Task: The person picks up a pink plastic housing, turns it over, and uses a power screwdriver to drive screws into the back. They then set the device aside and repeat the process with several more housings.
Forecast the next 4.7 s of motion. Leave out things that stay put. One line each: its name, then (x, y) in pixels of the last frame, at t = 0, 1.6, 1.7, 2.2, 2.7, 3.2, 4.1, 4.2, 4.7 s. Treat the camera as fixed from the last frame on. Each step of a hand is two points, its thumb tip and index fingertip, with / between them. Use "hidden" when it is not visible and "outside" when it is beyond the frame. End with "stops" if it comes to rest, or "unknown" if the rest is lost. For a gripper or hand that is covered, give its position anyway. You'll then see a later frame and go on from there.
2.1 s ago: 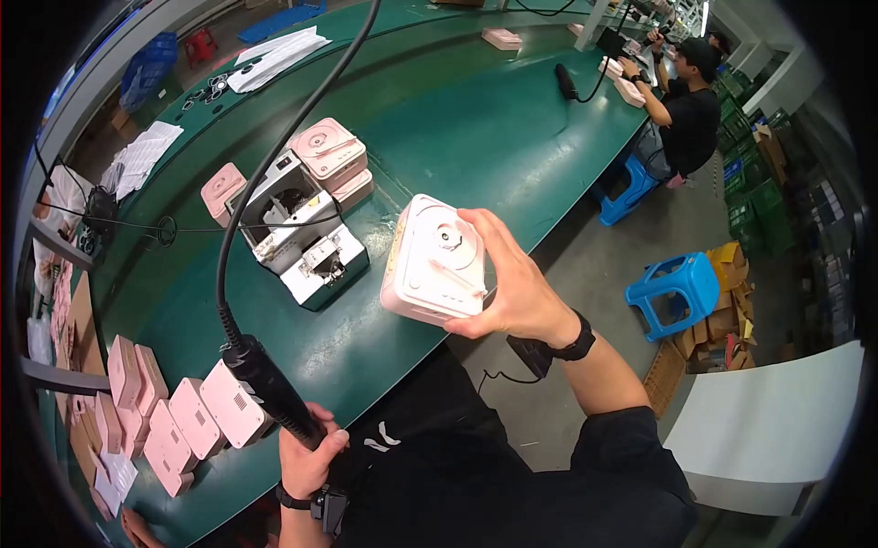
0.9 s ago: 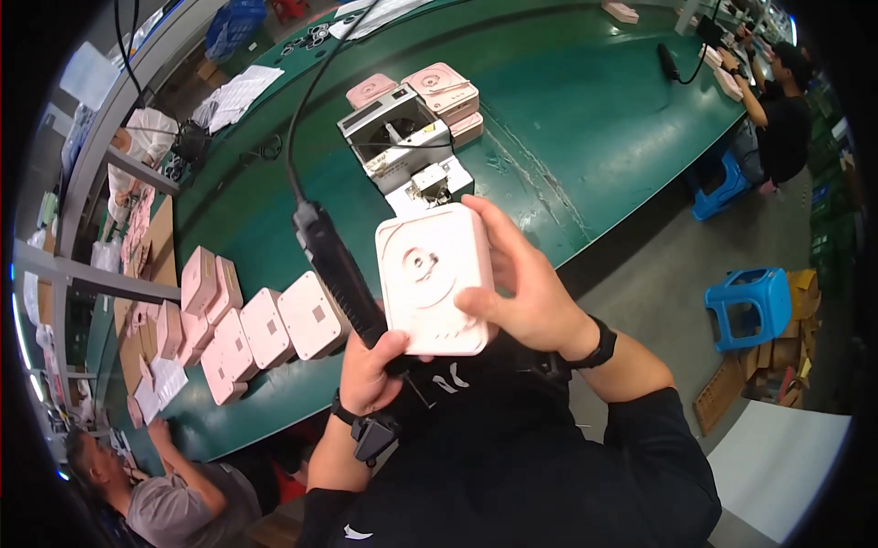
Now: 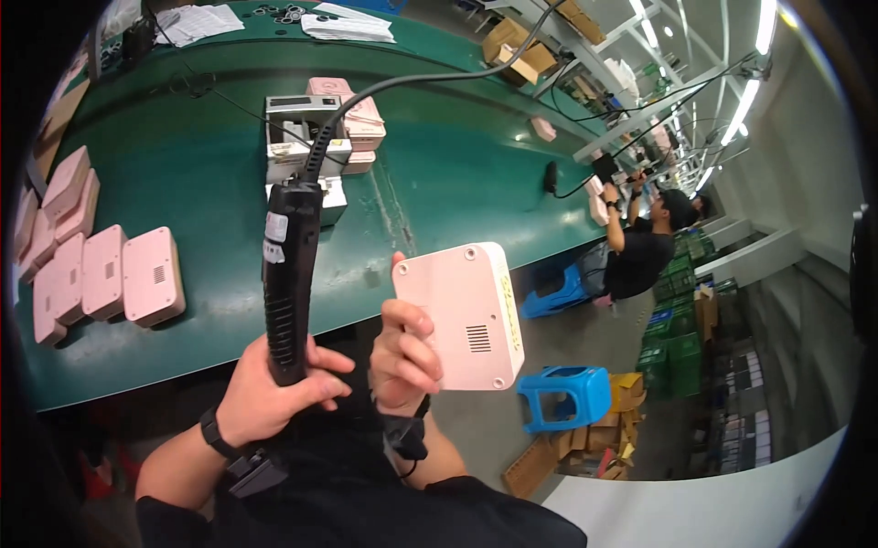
black power screwdriver: (289, 278) (223, 232) (232, 225) (177, 255) (160, 254) (162, 264) (433, 240) (427, 223) (451, 203)
pink plastic housing: (460, 318) (357, 60) (362, 41) (411, 48) (423, 77) (470, 91) stops
pink plastic housing: (152, 275) (152, 275) (152, 275) (152, 275) (152, 275) (152, 275) (156, 266) (146, 267) (291, 274)
left hand: (330, 384)/(312, 357) (241, 295)/(225, 283) (247, 281)/(238, 263) (225, 310)/(211, 295) (210, 310)/(201, 297) (215, 330)/(203, 316) (173, 294)/(143, 248) (160, 295)/(135, 251) (276, 330)/(285, 276)
right hand: (437, 314)/(396, 256) (368, 88)/(374, 77) (387, 67)/(375, 62) (414, 84)/(418, 67) (418, 86)/(438, 83) (381, 85)/(392, 87) (400, 241)/(414, 222) (399, 218)/(416, 203) (433, 185)/(439, 177)

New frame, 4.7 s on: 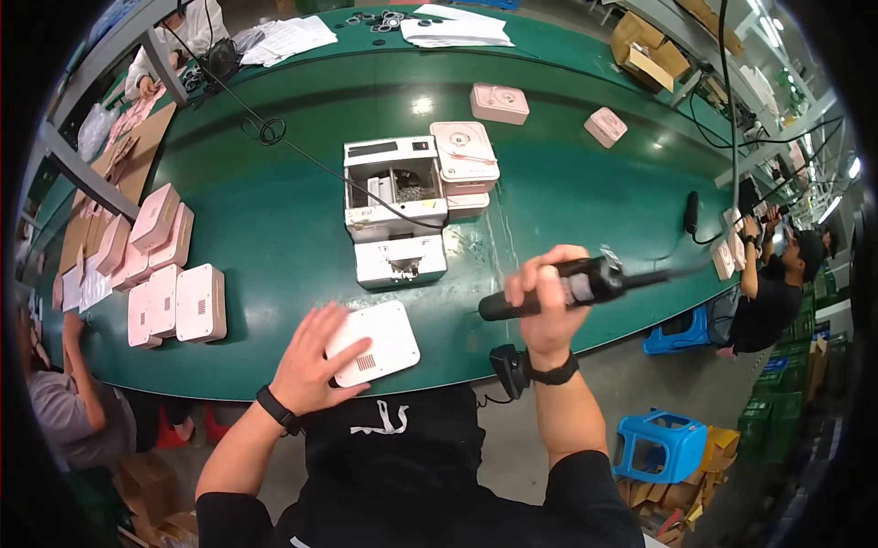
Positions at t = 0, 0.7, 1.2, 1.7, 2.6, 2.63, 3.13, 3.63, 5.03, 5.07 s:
black power screwdriver: (556, 289) (470, 252) (463, 273) (465, 259) (444, 243) (443, 243) (440, 249) (434, 252) (407, 271) (407, 266)
pink plastic housing: (373, 342) (368, 331) (367, 330) (376, 329) (382, 323) (382, 323) (381, 323) (381, 322) (403, 322) (403, 321)
left hand: (359, 382)/(370, 339) (365, 369)/(370, 320) (368, 369)/(371, 319) (375, 366)/(380, 316) (387, 361)/(392, 312) (387, 361)/(392, 312) (386, 361)/(392, 312) (387, 360)/(393, 311) (408, 359)/(417, 312) (406, 358)/(416, 312)
right hand: (537, 266)/(547, 252) (447, 226)/(456, 210) (443, 258)/(455, 241) (449, 238)/(456, 221) (431, 226)/(434, 210) (431, 225)/(433, 209) (428, 232)/(433, 216) (423, 236)/(432, 226) (389, 255)/(400, 242) (394, 252)/(404, 240)

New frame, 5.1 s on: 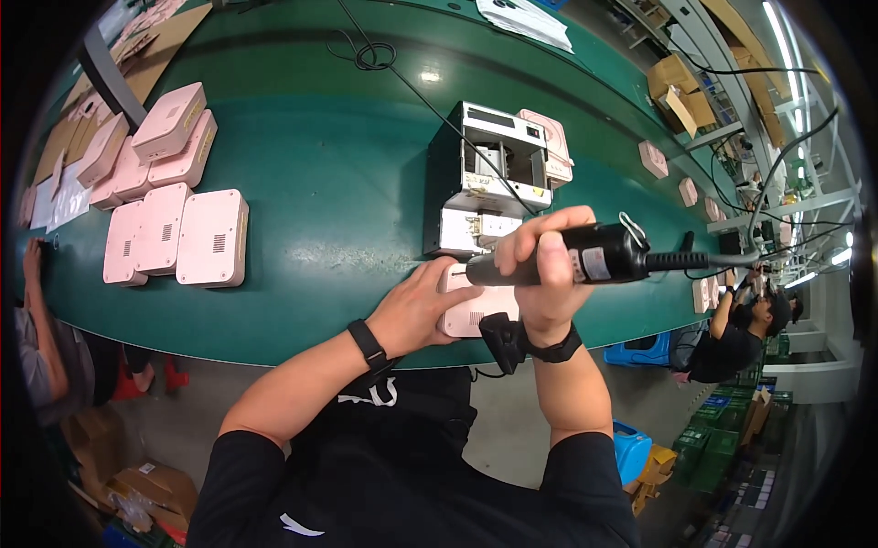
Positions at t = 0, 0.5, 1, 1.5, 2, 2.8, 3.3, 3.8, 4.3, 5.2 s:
black power screwdriver: (560, 258) (602, 231) (590, 321) (583, 321) (591, 253) (602, 255) (610, 257) (553, 332) (526, 344) (560, 368)
pink plastic housing: (477, 300) (449, 293) (452, 293) (450, 292) (445, 292) (445, 292) (449, 294) (445, 291) stops
left hand: (452, 336)/(480, 292) (421, 328)/(446, 280) (420, 324)/(446, 277) (419, 324)/(444, 278) (420, 326)/(444, 279) (423, 326)/(444, 279) stops
right hand: (555, 243)/(556, 231) (609, 209)/(601, 197) (596, 311)/(592, 291) (584, 306)/(582, 288) (602, 231)/(594, 213) unknown

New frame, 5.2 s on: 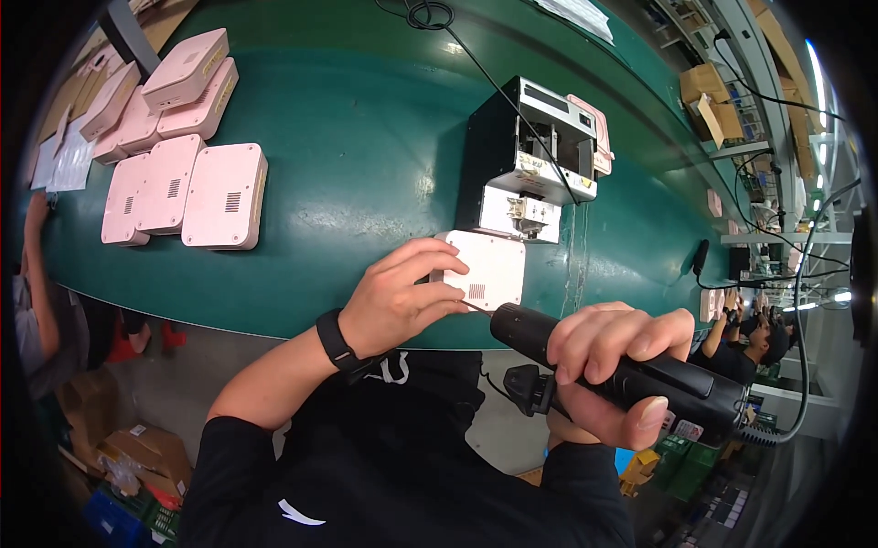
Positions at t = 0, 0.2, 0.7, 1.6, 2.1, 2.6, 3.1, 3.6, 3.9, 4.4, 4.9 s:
black power screwdriver: (621, 370) (622, 368) (618, 372) (548, 355) (622, 327) (586, 313) (589, 336) (651, 294) (668, 238) (657, 256) (634, 252)
pink plastic housing: (481, 271) (481, 273) (480, 273) (478, 272) (427, 294) (406, 53) (482, 26) stops
pink plastic housing: (224, 196) (224, 196) (224, 196) (224, 196) (224, 196) (224, 196) (227, 198) (418, 289) (486, 286) stops
left hand: (457, 310)/(458, 294) (459, 312)/(459, 297) (454, 339)/(482, 287) (455, 302)/(485, 265) (373, 285)/(382, 248) (353, 62)/(377, 63) (284, 217)/(258, 157) (392, 320)/(432, 300) (427, 321)/(475, 282) (425, 307)/(472, 259) (439, 314)/(479, 258)
right hand: (657, 424)/(648, 339) (668, 415)/(655, 337) (651, 422)/(640, 339) (525, 383)/(543, 322) (610, 312)/(623, 299) (562, 291)/(581, 291) (568, 313)/(589, 312) (657, 265)/(655, 260) (671, 204)/(662, 199) (654, 227)/(646, 224) (624, 228)/(620, 228)

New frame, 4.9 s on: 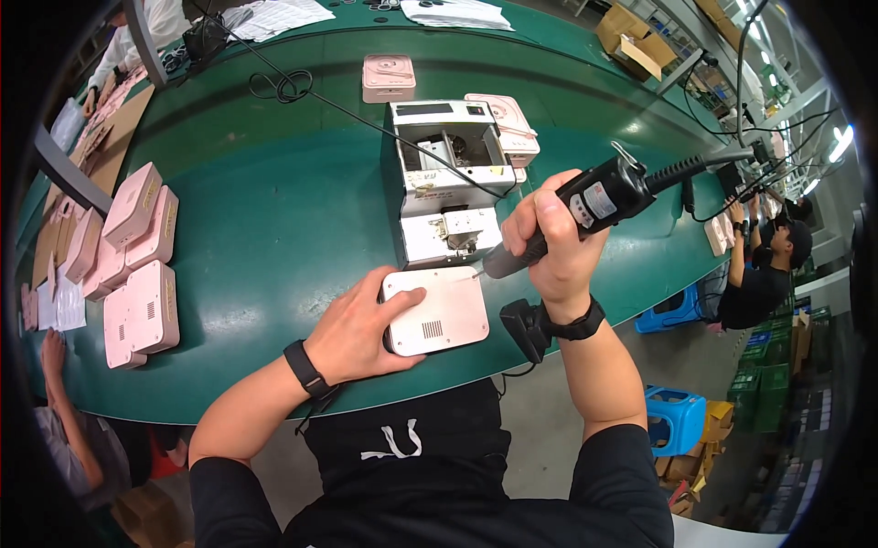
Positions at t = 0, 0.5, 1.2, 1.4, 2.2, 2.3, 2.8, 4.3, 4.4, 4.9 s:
black power screwdriver: (569, 216) (564, 163) (534, 203) (531, 207) (545, 211) (528, 215) (514, 222) (580, 272) (601, 247) (571, 266)
pink plastic housing: (435, 310) (434, 315) (430, 315) (429, 315) (458, 308) (458, 309) (456, 309) (423, 308) stops
right hand: (542, 196)/(542, 198) (545, 134)/(539, 138) (502, 184)/(503, 186) (504, 189)/(505, 189) (512, 190)/(508, 183) (502, 194)/(498, 188) (483, 205)/(488, 199) (570, 253)/(562, 238) (583, 211)/(574, 198) (570, 229)/(553, 214)

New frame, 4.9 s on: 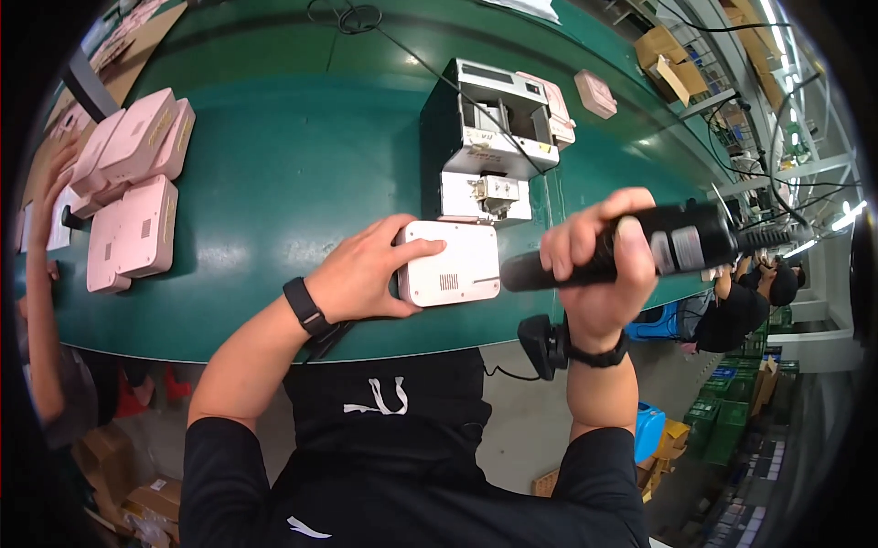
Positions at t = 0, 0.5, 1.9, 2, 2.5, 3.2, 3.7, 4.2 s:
black power screwdriver: (617, 248) (589, 289) (565, 306) (545, 306) (524, 314) (662, 308) (646, 304) (649, 197)
pink plastic housing: (454, 264) (446, 263) (438, 266) (436, 267) (437, 266) (377, 173) (426, 28) (426, 28)
pink plastic housing: (147, 225) (147, 225) (147, 225) (147, 225) (147, 225) (147, 225) (273, 238) (440, 302)
right hand: (625, 215)/(608, 200) (589, 281)/(576, 252) (558, 310)/(545, 253) (531, 313)/(527, 256) (466, 325)/(487, 270) (685, 300)/(669, 273) (650, 288)/(649, 272) (654, 159)/(640, 153)

